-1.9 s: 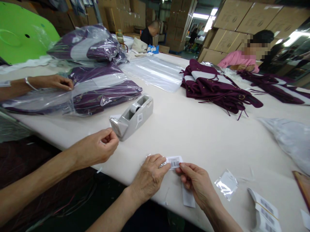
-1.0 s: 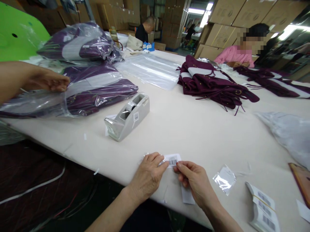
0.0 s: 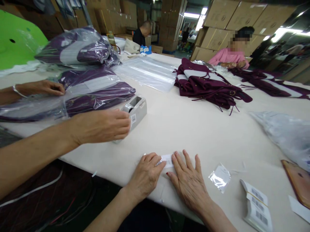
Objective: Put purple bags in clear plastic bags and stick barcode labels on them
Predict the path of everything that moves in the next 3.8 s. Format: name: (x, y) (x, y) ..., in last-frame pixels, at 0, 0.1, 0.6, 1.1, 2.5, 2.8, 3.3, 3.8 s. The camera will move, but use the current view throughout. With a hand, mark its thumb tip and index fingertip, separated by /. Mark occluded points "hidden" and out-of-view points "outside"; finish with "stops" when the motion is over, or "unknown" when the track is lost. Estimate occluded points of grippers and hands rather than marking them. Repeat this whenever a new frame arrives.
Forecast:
white hang tag in clear sleeve: (167, 160) (166, 160) (166, 161) (164, 160) (173, 174) (182, 173) (191, 167) (207, 157)
white barcode sticker: (169, 161) (169, 161) (168, 162) (167, 161) hidden hidden (192, 166) (210, 157)
left hand: (161, 169)/(166, 164) (161, 169)/(166, 163) (158, 167)/(162, 158) (155, 168)/(154, 155) (175, 174)/(173, 169) (187, 170)/(180, 166) (174, 177)/(168, 177) (179, 156)/(172, 159)
right hand: (167, 172)/(171, 156) (165, 173)/(169, 157) (173, 167)/(173, 154) (171, 166)/(171, 156) (179, 168)/(178, 164) (181, 176)/(178, 164) (193, 168)/(189, 163) (216, 157)/(214, 155)

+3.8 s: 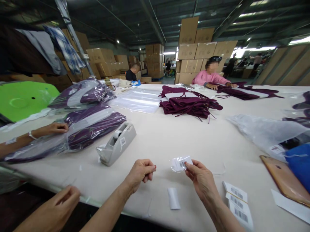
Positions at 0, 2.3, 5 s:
white hang tag in clear sleeve: (204, 182) (204, 182) (207, 177)
left hand: (157, 166)/(154, 171) (152, 168)/(152, 164) (196, 191)/(197, 164)
right hand: (185, 162)/(188, 161) (230, 145)/(227, 147) (214, 174)/(211, 178)

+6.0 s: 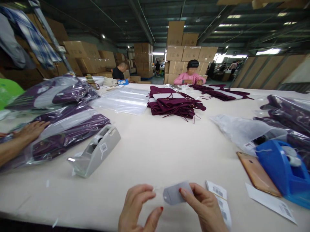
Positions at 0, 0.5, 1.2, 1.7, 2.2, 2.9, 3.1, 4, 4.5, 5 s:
white hang tag in clear sleeve: (176, 193) (175, 198) (176, 193) (169, 192) (166, 191) (173, 191) (179, 188) (178, 192) stops
left hand: (158, 202)/(154, 194) (173, 206)/(167, 220) (170, 194)/(169, 199) (160, 191)/(156, 198) (149, 187)/(157, 181) (152, 195)/(162, 194) (176, 201)/(182, 196) (203, 194)/(206, 197) (203, 194)/(205, 198) (206, 199)/(209, 199)
right hand: (182, 189)/(180, 194) (179, 189)/(176, 197) (172, 193)/(169, 199) (177, 181)/(175, 187) (174, 182)/(175, 191) (192, 195)/(190, 190) (227, 209)/(227, 199) (220, 212)/(219, 198) stops

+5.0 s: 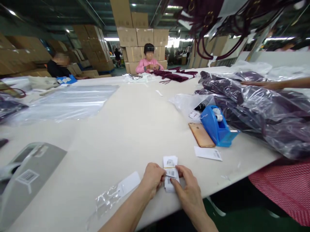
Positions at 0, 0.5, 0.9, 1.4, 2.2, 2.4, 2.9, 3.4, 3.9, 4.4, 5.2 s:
rubber-banded stack of barcode labels: (170, 173) (170, 172) (171, 173) (174, 200) (150, 209) (150, 211) (149, 214) (149, 218) (154, 216) (154, 212) (153, 203)
left hand: (163, 173)/(164, 173) (165, 179)/(166, 180) (169, 164)/(170, 155) (167, 198)/(175, 183) (150, 223)/(153, 216) (150, 223)/(153, 220) (153, 227)/(153, 227) (152, 227)/(153, 227) (155, 231)/(155, 230) (155, 224)/(154, 223) (158, 214)/(158, 211)
right hand: (175, 178)/(174, 167) (177, 178)/(171, 174) (173, 178)/(177, 163) (182, 194)/(174, 169) (158, 216)/(152, 197) (158, 220)/(149, 204) (156, 216)/(145, 212) (157, 219)/(146, 221) (155, 221)/(156, 205) (157, 213)/(158, 209) (160, 213)/(155, 202)

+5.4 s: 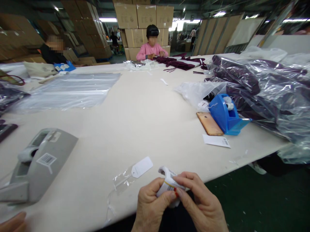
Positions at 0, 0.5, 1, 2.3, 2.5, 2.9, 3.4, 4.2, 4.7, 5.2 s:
rubber-banded stack of barcode labels: (168, 183) (169, 186) (170, 188) (182, 152) stops
white barcode sticker: hidden hidden hidden (183, 200) (177, 203) (162, 213) (151, 183) (142, 166) stops
left hand: (177, 191)/(175, 189) (179, 193)/(178, 191) (180, 196)/(181, 194) (184, 186)/(180, 193) (173, 184)/(172, 192) (161, 200)/(158, 203) (143, 184)/(146, 182) (131, 178)/(134, 181) (130, 178)/(134, 180) (129, 179)/(136, 174)
right hand: (179, 191)/(173, 181) (182, 191)/(174, 184) (184, 192)/(177, 187) (193, 205)/(185, 170) (185, 205)/(178, 173) (162, 210)/(158, 185) (153, 182)/(157, 184) (141, 162)/(149, 163) (142, 163)/(148, 165) (144, 163)/(148, 166)

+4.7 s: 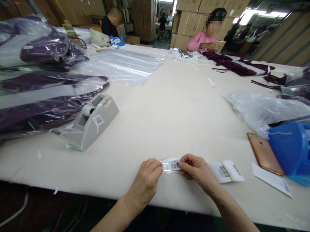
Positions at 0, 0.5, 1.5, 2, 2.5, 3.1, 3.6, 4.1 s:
white hang tag in clear sleeve: (171, 166) (172, 165) (170, 165) (170, 165) (170, 165) (161, 167) (154, 168) (161, 167)
white barcode sticker: (175, 166) (175, 165) (174, 166) (173, 166) (174, 166) (159, 170) (158, 169) (164, 170)
left hand: (161, 170)/(164, 174) (160, 171)/(167, 169) (161, 173)/(172, 167) (158, 172)/(167, 164) (159, 171)/(162, 157) (160, 173)/(161, 157) (141, 177)/(144, 167) (145, 175)/(142, 177)
right hand: (177, 162)/(181, 166) (178, 163)/(180, 166) (173, 176)/(172, 162) (174, 176)/(174, 161) (182, 171)/(182, 159) (171, 174)/(167, 162) (161, 173)/(162, 163) (169, 173)/(169, 164)

